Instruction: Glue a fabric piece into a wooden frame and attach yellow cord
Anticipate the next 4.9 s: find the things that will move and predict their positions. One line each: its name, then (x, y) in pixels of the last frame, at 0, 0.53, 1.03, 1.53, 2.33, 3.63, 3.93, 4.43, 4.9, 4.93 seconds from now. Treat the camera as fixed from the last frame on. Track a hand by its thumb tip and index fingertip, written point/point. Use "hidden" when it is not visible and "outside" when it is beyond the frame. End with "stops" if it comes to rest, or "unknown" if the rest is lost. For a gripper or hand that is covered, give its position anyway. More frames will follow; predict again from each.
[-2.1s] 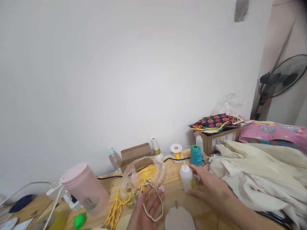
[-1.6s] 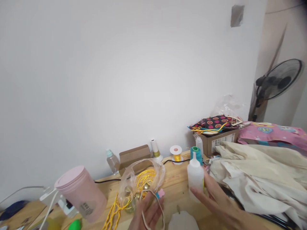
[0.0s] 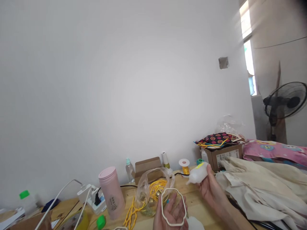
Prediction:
white glue bottle with yellow label: (199, 173) (175, 161) (171, 158) (175, 155) (175, 159) (172, 162) stops
left hand: (161, 194)/(176, 193) (157, 197)/(169, 189) (154, 198)/(167, 188) (157, 198)/(169, 187) (162, 195)/(174, 189) stops
right hand: (204, 165)/(199, 164) (170, 170)/(172, 162) (167, 163)/(169, 159) (171, 154)/(172, 152) (171, 158)/(171, 155) (167, 164)/(169, 160) stops

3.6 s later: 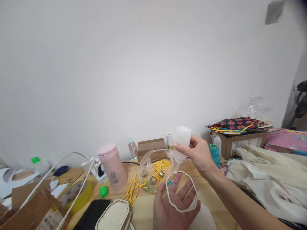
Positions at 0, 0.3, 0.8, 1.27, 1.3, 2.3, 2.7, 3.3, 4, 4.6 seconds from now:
white glue bottle with yellow label: (181, 144) (181, 144) (181, 144) (181, 144) (181, 144) (177, 148) stops
right hand: (175, 145)/(177, 141) (173, 147)/(175, 142) (173, 148)/(176, 143) (174, 147)/(176, 143) (174, 147)/(176, 143) (169, 153)/(171, 147) (169, 152)/(172, 146) (168, 153)/(170, 146) stops

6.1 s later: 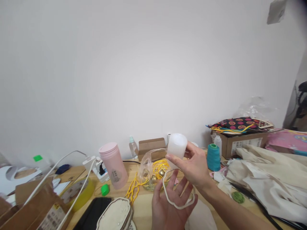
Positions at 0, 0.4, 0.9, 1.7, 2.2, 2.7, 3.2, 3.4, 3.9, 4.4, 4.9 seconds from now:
scalloped wooden frame: (178, 188) (179, 189) (176, 188) (183, 193) (190, 193) (194, 197) (195, 199) (197, 201) (196, 201) (196, 201) (193, 198)
white glue bottle with yellow label: (176, 149) (177, 148) (181, 145) (204, 153) (218, 164) (237, 178) (240, 176) (237, 178) (238, 177) stops
left hand: (163, 177)/(175, 171) (163, 178)/(176, 171) (161, 178)/(174, 169) (166, 182)/(179, 171) (173, 185)/(188, 176) (178, 189)/(192, 178) (179, 188)/(190, 177) (180, 189)/(191, 176) (179, 190)/(191, 177) (179, 189)/(190, 176) (174, 187)/(186, 173)
right hand: (167, 156)/(171, 150) (167, 154)/(172, 150) (172, 149)/(177, 142) (202, 148)/(200, 146) unknown

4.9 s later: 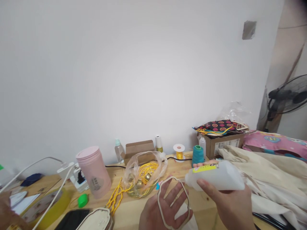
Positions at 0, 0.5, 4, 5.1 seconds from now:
scalloped wooden frame: (174, 203) (176, 205) (181, 207) (174, 203)
white glue bottle with yellow label: (214, 176) (215, 179) (213, 191) (220, 181)
left hand: (156, 193)/(170, 177) (160, 194)/(173, 180) (165, 194)/(178, 186) (156, 188)/(173, 179)
right hand: (199, 174)/(205, 171) (200, 179)/(209, 176) (195, 194)/(195, 176) (202, 181)/(206, 167)

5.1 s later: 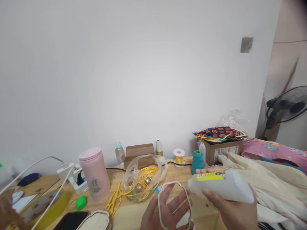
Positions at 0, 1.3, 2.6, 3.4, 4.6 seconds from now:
scalloped wooden frame: (175, 207) (175, 208) (171, 205) (169, 204) (168, 204)
white glue bottle with yellow label: (220, 185) (219, 185) (218, 186) (218, 190) (219, 195)
right hand: (203, 185)/(207, 171) (202, 187)/(203, 174) (201, 189)/(206, 172) (201, 198)/(205, 177) (204, 209)/(203, 185)

